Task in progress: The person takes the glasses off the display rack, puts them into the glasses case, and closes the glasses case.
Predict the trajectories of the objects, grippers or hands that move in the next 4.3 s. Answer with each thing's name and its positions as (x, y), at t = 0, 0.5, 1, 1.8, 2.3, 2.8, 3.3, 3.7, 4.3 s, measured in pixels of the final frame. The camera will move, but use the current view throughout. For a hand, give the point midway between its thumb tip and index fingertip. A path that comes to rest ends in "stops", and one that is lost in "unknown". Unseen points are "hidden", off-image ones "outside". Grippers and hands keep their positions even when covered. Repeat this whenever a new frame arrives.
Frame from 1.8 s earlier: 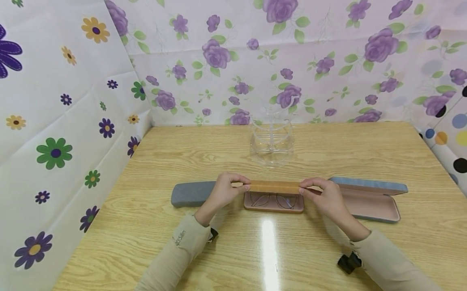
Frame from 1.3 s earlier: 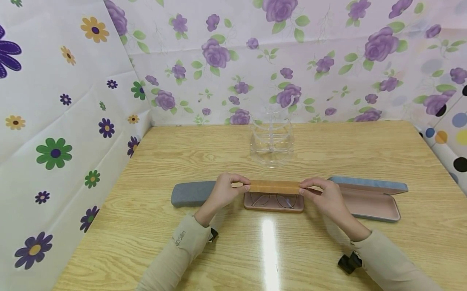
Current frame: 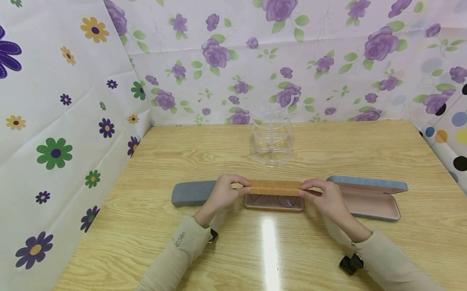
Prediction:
left hand: (248, 187) (248, 188) (248, 189) (248, 188) (249, 168) (248, 148) (244, 142) stops
right hand: (295, 191) (295, 192) (295, 193) (294, 192) (292, 169) (291, 149) (291, 141) stops

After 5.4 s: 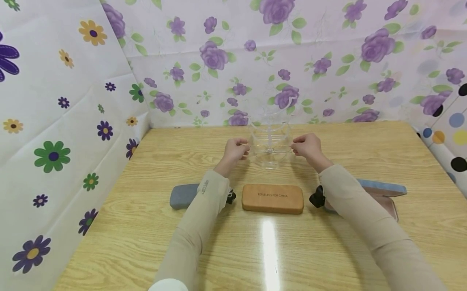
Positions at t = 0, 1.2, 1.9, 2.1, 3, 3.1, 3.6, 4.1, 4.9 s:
thin gold-framed glasses: (271, 151) (271, 154) (272, 160) (272, 162) (274, 173) (274, 173) (275, 176) stops
left hand: (246, 144) (244, 153) (245, 156) (245, 157) (246, 167) stops
right hand: (289, 143) (290, 150) (293, 154) (294, 156) (298, 164) (298, 164) (298, 167) (297, 168) (294, 171)

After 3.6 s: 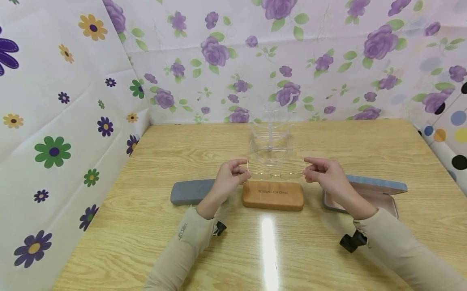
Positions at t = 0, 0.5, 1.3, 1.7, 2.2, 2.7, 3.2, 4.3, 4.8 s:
left hand: (247, 166) (247, 167) (247, 166) (247, 166) (247, 166) (248, 166) (248, 166) (253, 169) (255, 172)

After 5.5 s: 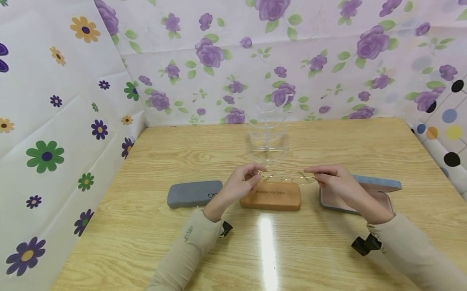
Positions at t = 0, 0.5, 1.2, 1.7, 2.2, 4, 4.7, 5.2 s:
thin gold-framed glasses: (285, 176) (299, 180) (319, 185) (331, 188) (345, 191) (353, 199) stops
left hand: (260, 173) (273, 176) (290, 181) (301, 184) (311, 186) (323, 179) (328, 174) (328, 179)
right hand: (304, 171) (320, 174) (338, 181) (351, 185) (364, 192) (387, 186) (384, 180) (384, 183)

